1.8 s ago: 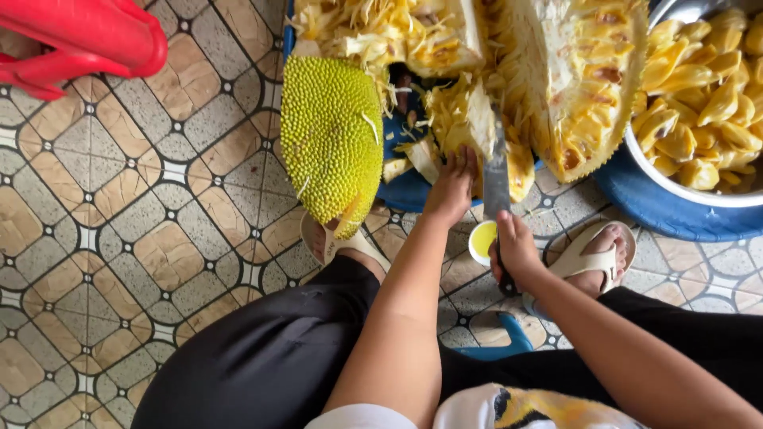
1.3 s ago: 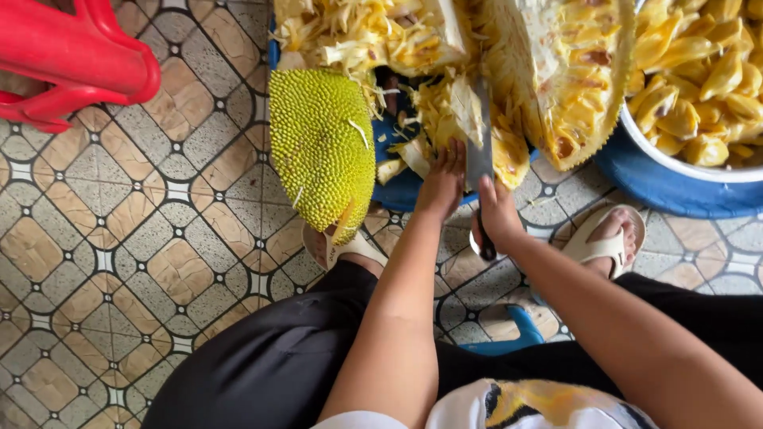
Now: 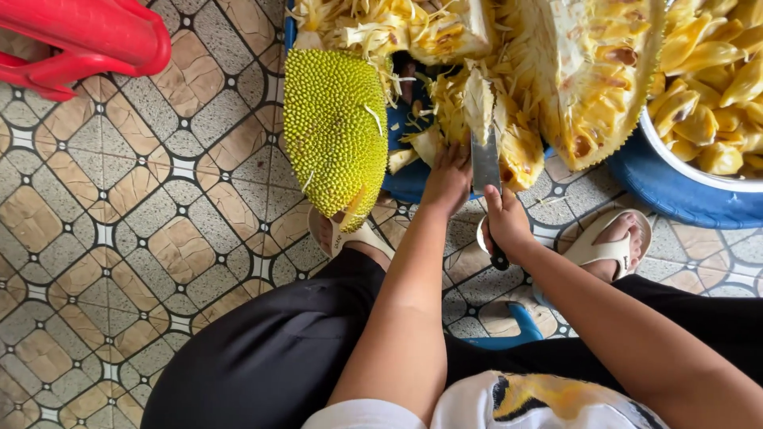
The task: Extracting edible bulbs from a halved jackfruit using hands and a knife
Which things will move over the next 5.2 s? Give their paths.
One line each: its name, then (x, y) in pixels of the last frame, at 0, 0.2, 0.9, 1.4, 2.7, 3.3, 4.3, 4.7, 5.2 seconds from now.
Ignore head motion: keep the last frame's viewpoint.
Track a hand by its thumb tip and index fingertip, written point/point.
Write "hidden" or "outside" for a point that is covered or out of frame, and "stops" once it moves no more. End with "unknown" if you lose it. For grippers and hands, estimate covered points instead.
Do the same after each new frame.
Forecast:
black-handled kitchen knife: (488, 180) (492, 182) (482, 184) (472, 192) (472, 244) hidden (495, 175) (489, 181) (406, 114)
small fibrous jackfruit wedge: (486, 129) (491, 133) (501, 137) (509, 135) (501, 132) stops
pale strip of jackfruit core: (478, 104) (478, 104) (486, 106) (496, 109) (482, 101) (485, 95) (449, 140) (433, 158) (433, 158)
left hand: (468, 177)/(478, 152) (454, 142)/(457, 112) (479, 133)/(486, 98) (486, 128)/(496, 117) (487, 127)/(484, 132) (490, 112)/(481, 122) (473, 89)/(466, 109) (404, 127)/(393, 128) (390, 122)/(392, 114)
right hand: (488, 186)/(485, 208) (494, 184)/(488, 203) (482, 187)/(478, 205) (480, 194)/(472, 210) (479, 191)/(468, 188) (475, 201)/(464, 200) (510, 174)/(498, 197) (480, 211)/(497, 226) (434, 141)/(439, 125)

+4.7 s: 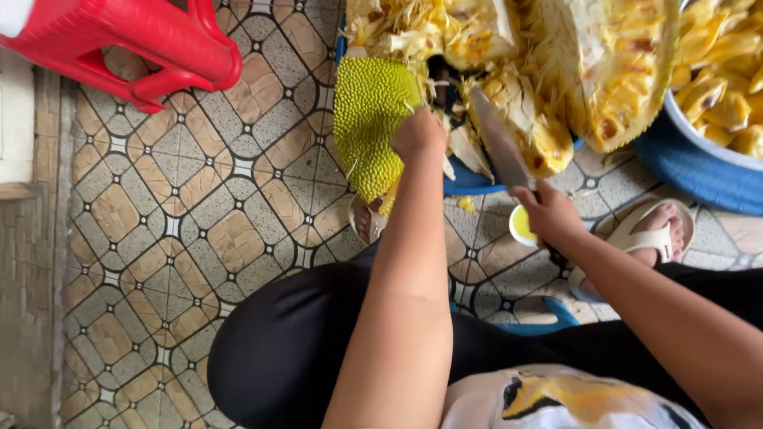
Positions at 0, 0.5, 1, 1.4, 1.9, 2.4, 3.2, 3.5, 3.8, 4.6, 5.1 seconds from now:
black-handled kitchen knife: (515, 169) (435, 115) stops
small fibrous jackfruit wedge: (522, 122) (522, 122) (515, 121) (511, 117) (513, 124) (510, 125) (511, 114) (510, 112) (516, 132) (525, 138) (518, 128)
left hand: (435, 118)/(425, 121) (423, 113)/(424, 106) (496, 131)/(507, 105) (507, 89)/(500, 98) (485, 97)/(496, 75) (478, 92)/(482, 93) (463, 100)/(481, 90) (484, 99)/(486, 93) (496, 108)/(497, 112) (493, 101)/(494, 112) (483, 79)/(483, 94)
right hand: (507, 189)/(524, 205) (463, 132)/(467, 119) (551, 171)/(559, 173) (515, 131)/(535, 99) (526, 91)/(520, 79) (525, 103)/(538, 105) (498, 135)/(488, 124) (490, 132)/(484, 120) (540, 132)/(552, 110) (544, 180)/(557, 179) (538, 174)/(586, 169)

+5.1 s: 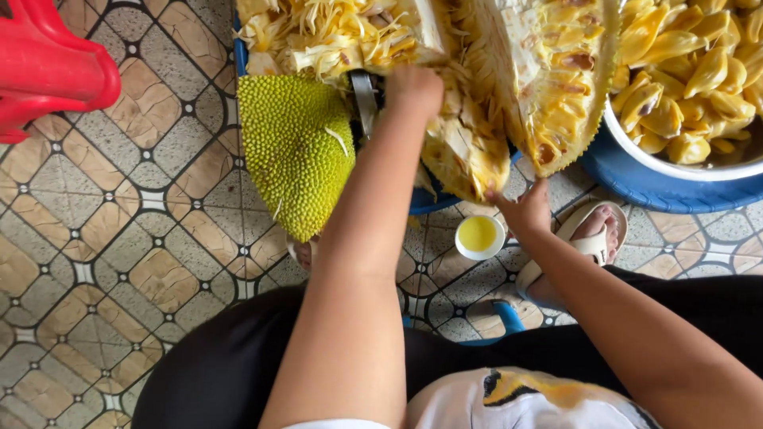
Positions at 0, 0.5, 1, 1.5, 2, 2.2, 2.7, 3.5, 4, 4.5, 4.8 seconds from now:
small fibrous jackfruit wedge: (463, 141) (481, 157) (481, 157) (478, 150) (466, 147) (461, 145) (455, 142) (453, 146) stops
plump yellow jackfruit bulb: hidden (469, 117) (599, 151) hidden hidden hidden hidden hidden hidden hidden hidden
left hand: (420, 89)/(422, 103) (471, 105)/(470, 97) (478, 125)/(468, 109) (437, 149)/(443, 122) (437, 128)/(441, 126) (446, 131)/(441, 131) (424, 133)/(429, 124) (431, 143)/(439, 119) (435, 144)/(445, 119) (440, 142)/(438, 123) (429, 148)/(435, 114)
right hand: (486, 190)/(535, 178) (531, 184)/(537, 182) (619, 136)/(608, 137) (487, 206)/(487, 202) (484, 203)/(494, 194) (477, 192)/(491, 179) (446, 163)/(449, 134) (463, 160)/(462, 142) (442, 143)/(449, 122) (449, 128)/(449, 120) (455, 122)/(454, 117)

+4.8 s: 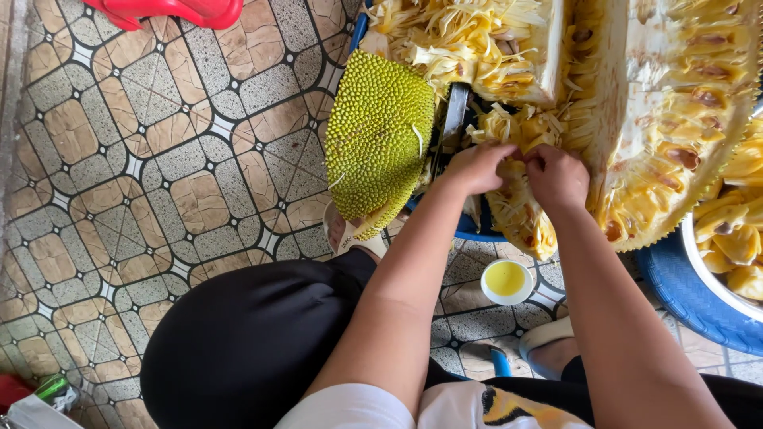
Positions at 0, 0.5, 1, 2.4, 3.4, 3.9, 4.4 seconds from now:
left hand: (498, 178)/(517, 149) (494, 169)/(507, 151) (480, 168)/(498, 160) (492, 166)/(497, 164) (497, 166)/(484, 160) (481, 164)/(477, 159) (515, 155)/(520, 146)
right hand: (530, 164)/(531, 158) (527, 165)/(528, 164) (514, 177)/(516, 167) (508, 166)/(520, 171) (524, 176)/(534, 178) (530, 183)/(544, 184) (525, 167)/(528, 155)

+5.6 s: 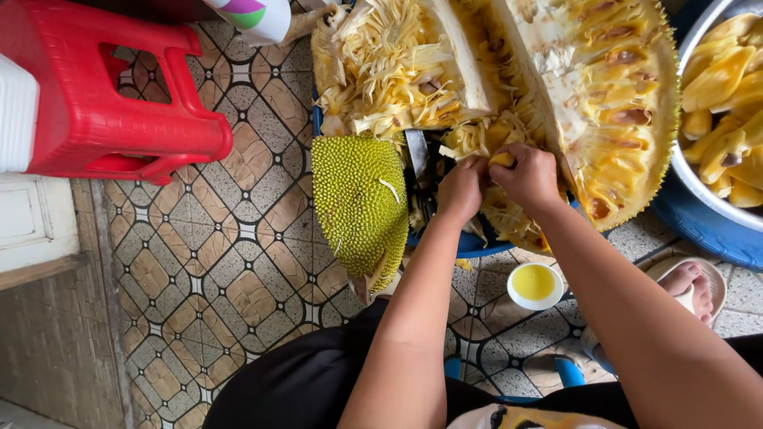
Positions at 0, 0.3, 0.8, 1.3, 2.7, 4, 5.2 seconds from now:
small fibrous jackfruit wedge: (507, 181) (509, 179) (527, 213) (501, 191) (491, 185) stops
slender yellow jackfruit bulb: (502, 158) (509, 129) (538, 108) hidden hidden hidden hidden
left hand: (478, 180)/(489, 165) (486, 150)/(494, 146) (516, 119)/(510, 107) (491, 185)/(488, 182) (486, 203)/(484, 183) (493, 217)/(487, 206) (492, 220)/(479, 205)
right hand: (495, 160)/(501, 153) (502, 136)/(504, 121) (539, 134)/(536, 121) outside (514, 200)/(521, 190) (499, 163)/(495, 157) (502, 168)/(502, 163)

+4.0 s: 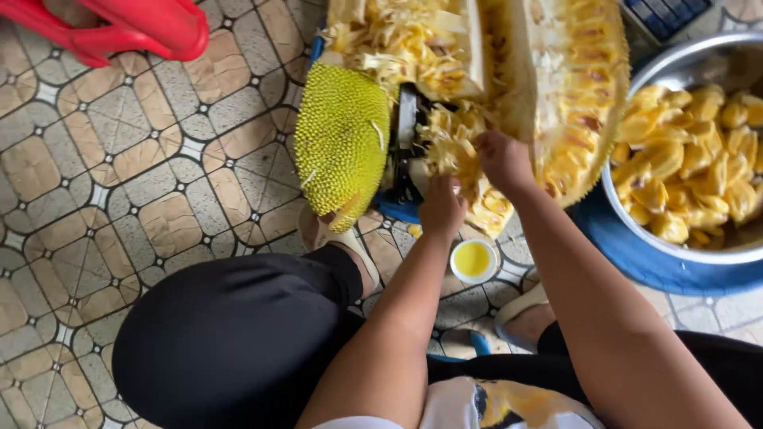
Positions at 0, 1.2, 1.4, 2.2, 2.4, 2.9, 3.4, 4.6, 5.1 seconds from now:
small fibrous jackfruit wedge: (467, 164) (466, 168) (473, 166) (517, 204) (517, 204) (486, 175) (470, 173) (475, 182) (469, 169)
small yellow jackfruit bulb: hidden hidden (505, 149) (590, 141) hidden hidden hidden hidden hidden
left hand: (460, 196)/(457, 185) (457, 199)/(450, 183) (463, 194)/(454, 178) (586, 139)/(577, 117) (492, 107)/(489, 106) (474, 128)/(487, 115) (459, 131)/(481, 116) (476, 144)/(466, 146) (448, 132)/(437, 124)
right hand: (480, 147)/(478, 141) (475, 157)/(477, 153) (495, 152)/(487, 147) (587, 165)/(588, 135) (678, 165)/(692, 150) (493, 142)/(494, 134) (474, 142)/(483, 143) (470, 168)/(480, 166) (474, 153)/(478, 158)

